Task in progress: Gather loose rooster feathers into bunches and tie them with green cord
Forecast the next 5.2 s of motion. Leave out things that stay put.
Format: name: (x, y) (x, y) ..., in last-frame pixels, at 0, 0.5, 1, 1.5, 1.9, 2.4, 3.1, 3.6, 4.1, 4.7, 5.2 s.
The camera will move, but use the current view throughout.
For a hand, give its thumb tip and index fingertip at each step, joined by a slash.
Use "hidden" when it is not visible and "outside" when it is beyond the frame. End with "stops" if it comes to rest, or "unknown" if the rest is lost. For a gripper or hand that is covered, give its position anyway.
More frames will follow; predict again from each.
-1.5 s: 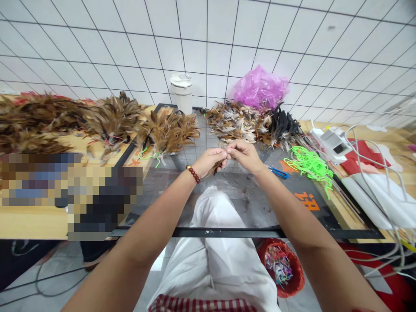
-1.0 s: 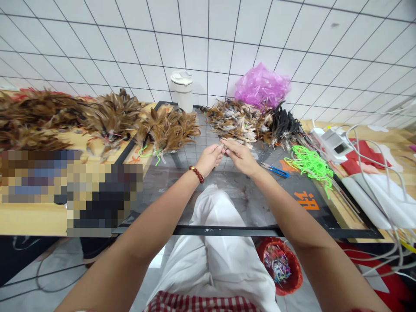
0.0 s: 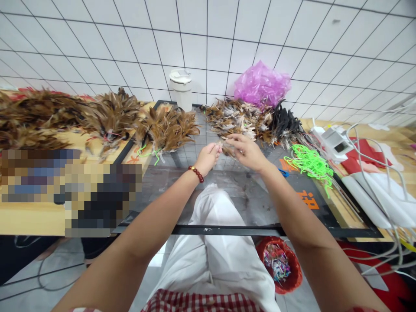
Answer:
bunch of brown rooster feathers: (218, 150) (217, 150) (221, 153) (223, 154) (211, 154) (213, 153) (217, 150) (220, 154) (222, 155) (221, 161) (221, 153)
left hand: (221, 146)/(220, 152) (219, 145)/(220, 152) (223, 148)/(224, 156) (226, 146)/(226, 156) (212, 138)/(214, 146) (215, 140)/(217, 148) (219, 145)/(221, 152) (221, 145)/(222, 151) (227, 146)/(226, 154) (232, 147)/(229, 156) (225, 144)/(223, 153)
right hand: (233, 151)/(223, 145) (238, 154)/(235, 157) (229, 150)/(226, 150) (230, 147)/(227, 147) (228, 160)/(227, 152) (227, 157)/(223, 153) (229, 146)/(227, 140) (229, 147)/(228, 150) (227, 147)/(226, 150) (227, 146)/(226, 148) (239, 166)/(237, 165)

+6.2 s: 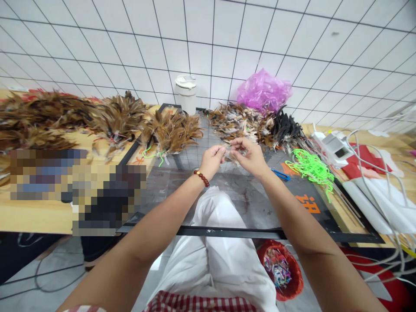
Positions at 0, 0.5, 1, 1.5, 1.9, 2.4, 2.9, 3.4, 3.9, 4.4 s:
right hand: (233, 152)/(231, 145) (232, 150)/(229, 143) (232, 149)/(230, 151) (236, 149)/(237, 151) (245, 138)/(245, 141) (227, 151)/(224, 145) (231, 149)/(230, 146) (238, 144)/(236, 144) (230, 147)/(228, 147) (230, 146)/(229, 149)

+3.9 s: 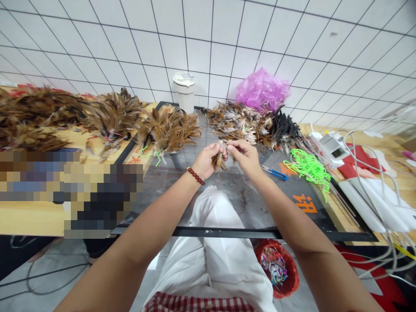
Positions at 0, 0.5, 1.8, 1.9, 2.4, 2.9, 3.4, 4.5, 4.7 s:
bunch of brown rooster feathers: (219, 159) (220, 160) (223, 163) (223, 161) (217, 156) (209, 153) (221, 155) (223, 152) (224, 159)
left hand: (222, 143)/(221, 152) (226, 145)/(224, 154) (230, 147)/(230, 156) (230, 147)/(228, 156) (220, 140)/(219, 149) (206, 136)/(207, 143) (226, 141)/(229, 149) (228, 147)/(226, 155) (230, 145)/(227, 155)
right hand: (229, 147)/(226, 147) (229, 146)/(228, 149) (230, 146)/(231, 148) (231, 144)/(231, 143) (228, 152)/(227, 152) (227, 146)/(231, 153) (222, 151)/(218, 159) (227, 145)/(228, 150) (230, 146)/(226, 141)

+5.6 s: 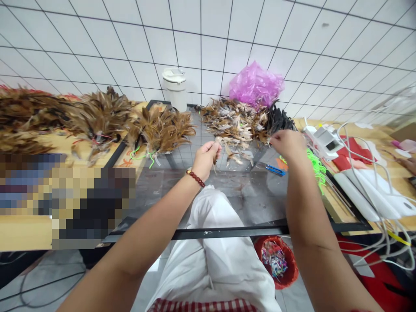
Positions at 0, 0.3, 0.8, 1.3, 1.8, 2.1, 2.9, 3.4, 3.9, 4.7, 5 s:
bunch of brown rooster feathers: (216, 153) (214, 151) (219, 159) (216, 159) (219, 162) (220, 163) (235, 163) (218, 162) (223, 161) (232, 157) (222, 157)
piece of green cord: hidden hidden (237, 155) (228, 152) (233, 154) (230, 156) (237, 163) (230, 154) (230, 164) (235, 165) (228, 154)
left hand: (221, 142)/(220, 150) (219, 140)/(218, 148) (228, 144)/(225, 153) (224, 141)/(221, 150) (229, 146)/(225, 155) (230, 148)/(227, 156) (241, 170)/(237, 176) (226, 148)/(223, 155) (232, 153)/(229, 160) (235, 170)/(235, 177) (228, 151)/(229, 160)
right hand: (266, 142)/(268, 143) (281, 158)/(284, 156) (246, 145)/(250, 146) (226, 166)/(219, 157) (301, 144)/(308, 139) (231, 154)/(234, 155) (236, 157)/(234, 161) (238, 153)/(237, 156) (237, 160)/(232, 163) (234, 158)/(233, 164) (231, 156)/(229, 163)

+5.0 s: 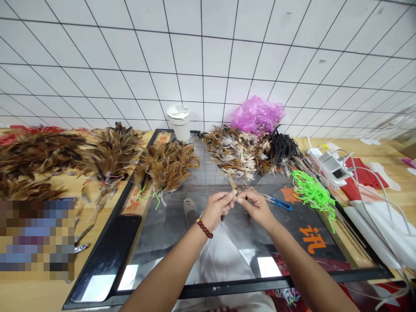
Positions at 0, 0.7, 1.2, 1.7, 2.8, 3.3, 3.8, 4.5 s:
bunch of brown rooster feathers: (229, 200) (225, 201) (225, 196) (236, 199) (233, 192) (233, 193) (235, 196) (232, 191)
piece of green cord: (235, 196) (235, 194) (232, 189) (241, 197) (238, 202) (239, 204) (237, 205) (237, 201)
left hand: (234, 195)/(236, 202) (230, 194)/(232, 196) (228, 191)/(229, 193) (239, 204)/(242, 209) (239, 201)/(238, 209) (239, 208)/(236, 207) (239, 208)/(238, 211) (237, 200)/(238, 206)
right hand: (237, 199)/(236, 204) (237, 198)/(234, 189) (239, 194)/(237, 194) (242, 199)/(237, 197) (238, 198)/(237, 198) (239, 198)/(237, 200) stops

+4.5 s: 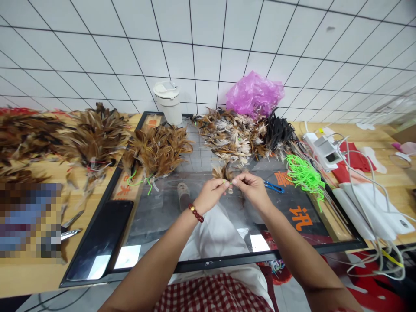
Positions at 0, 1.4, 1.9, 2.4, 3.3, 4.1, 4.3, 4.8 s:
bunch of brown rooster feathers: (225, 175) (226, 176) (224, 174) (223, 174) (225, 180) (202, 183) (155, 168) (146, 165)
piece of green cord: (230, 185) (228, 185) (228, 183) (228, 183) (223, 177) (200, 197) (156, 181) (141, 179)
left hand: (230, 183)/(231, 189) (222, 187)/(232, 183) (224, 184)/(230, 183) (222, 183)/(229, 183) (209, 173)/(214, 173) (199, 191)/(197, 176) (158, 176)/(155, 163) (126, 166)/(126, 160)
right hand: (232, 180)/(233, 184) (224, 187)/(229, 193) (230, 185)/(230, 187) (236, 182)/(235, 180) (234, 180)/(235, 184) (220, 192)/(219, 193) (219, 193)/(218, 194) (221, 191)/(218, 190)

